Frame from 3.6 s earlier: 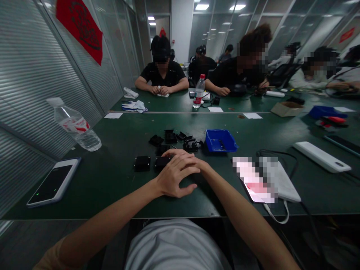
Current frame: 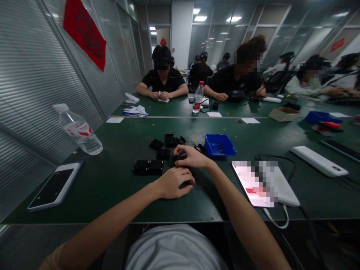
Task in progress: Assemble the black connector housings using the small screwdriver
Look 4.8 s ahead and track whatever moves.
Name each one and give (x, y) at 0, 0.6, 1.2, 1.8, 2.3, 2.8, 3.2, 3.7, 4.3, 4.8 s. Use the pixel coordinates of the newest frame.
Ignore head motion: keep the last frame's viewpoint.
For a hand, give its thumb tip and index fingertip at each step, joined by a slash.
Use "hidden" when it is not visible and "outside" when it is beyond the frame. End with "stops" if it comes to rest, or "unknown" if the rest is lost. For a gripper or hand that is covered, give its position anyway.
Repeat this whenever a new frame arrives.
black connector housing shell: hidden hidden hidden (188, 147) (187, 145) (186, 146) (185, 145) (179, 144) (180, 150) (181, 151)
flat black housing plate: (181, 156) (178, 158) (188, 174) stops
left hand: (192, 186)/(194, 184) (190, 181)/(191, 183) (188, 175)/(188, 164) (189, 174)/(186, 158) (187, 170)/(183, 156) (182, 164)/(176, 151) (181, 163)/(175, 150) (179, 161)/(174, 145) (178, 156)/(175, 144) (180, 156)/(177, 146)
right hand: (176, 164)/(175, 157) (176, 163)/(172, 156) (174, 149)/(179, 154) (178, 146)/(185, 145) (179, 141)/(183, 141) (185, 146)/(181, 141) (185, 147)/(180, 142) (180, 149)/(181, 142) (182, 136)/(177, 146) (182, 139)/(179, 151)

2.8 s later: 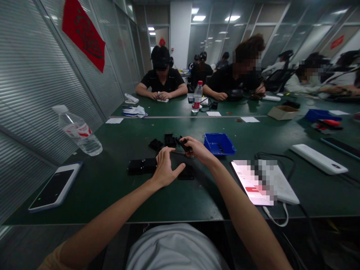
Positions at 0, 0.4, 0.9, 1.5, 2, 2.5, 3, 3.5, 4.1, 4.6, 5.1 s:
black connector housing shell: (185, 146) (184, 145) (178, 144) (179, 150) (180, 151) (183, 152) (184, 154) (183, 158) (180, 167) (181, 170) (182, 171)
left hand: (181, 164)/(175, 150) (181, 163)/(174, 150) (178, 160)/(173, 145) (177, 155)/(174, 144) (179, 156)/(176, 146) (182, 160)/(178, 149) (184, 163)/(178, 153) (182, 161)/(178, 152) (185, 172)/(185, 164) (185, 174)/(186, 167) (184, 177)/(186, 166)
right hand: (184, 145)/(180, 141) (185, 147)/(180, 142) (179, 149)/(180, 142) (181, 136)/(176, 145) (181, 139)/(178, 151) (181, 141)/(178, 151) (180, 142)/(178, 153) (183, 158)/(179, 156) (182, 157)/(183, 158) (196, 132)/(198, 132) (212, 147)/(208, 140)

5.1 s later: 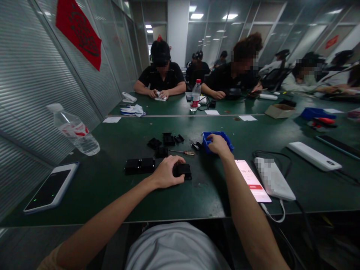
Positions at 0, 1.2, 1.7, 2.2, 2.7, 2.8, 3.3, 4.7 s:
right hand: (211, 145)/(206, 139) (209, 149)/(205, 146) (209, 148)/(207, 141) (210, 150)/(206, 147) (209, 151)/(204, 146) (209, 151)/(204, 147) (210, 152)/(204, 148) (204, 138)/(202, 140)

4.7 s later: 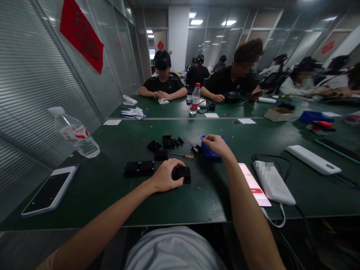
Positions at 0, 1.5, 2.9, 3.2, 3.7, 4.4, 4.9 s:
tiny screw: (202, 140) (179, 161) (181, 159) (186, 162) (189, 166) stops
left hand: (182, 178)/(184, 168) (177, 162)/(176, 160) (182, 169)/(181, 161) (187, 180)/(185, 161) stops
right hand: (203, 141)/(201, 143) (180, 167)/(179, 163) (183, 166)/(182, 162) (188, 166)/(191, 161) (191, 168)/(193, 162) stops

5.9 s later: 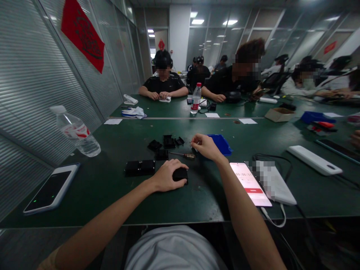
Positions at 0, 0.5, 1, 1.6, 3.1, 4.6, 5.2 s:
small screwdriver: (184, 154) (184, 154) (184, 154) (184, 154) (194, 151) (188, 155) (188, 155)
right hand: (191, 144)/(192, 144) (199, 143)/(196, 141) (191, 152)/(189, 148) (189, 155)/(191, 155) (200, 140)/(193, 138) (192, 151)/(191, 147) (191, 148)/(190, 147)

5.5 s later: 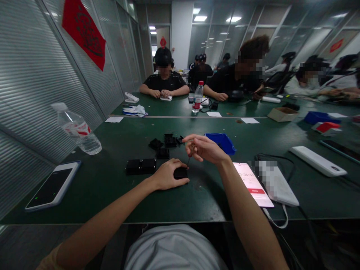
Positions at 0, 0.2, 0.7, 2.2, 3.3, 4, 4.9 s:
right hand: (194, 140)/(184, 143) (193, 144)/(189, 148) (193, 142)/(188, 147) (193, 142)/(185, 142) (192, 148)/(191, 148) (190, 149)/(191, 146) (192, 142)/(189, 147)

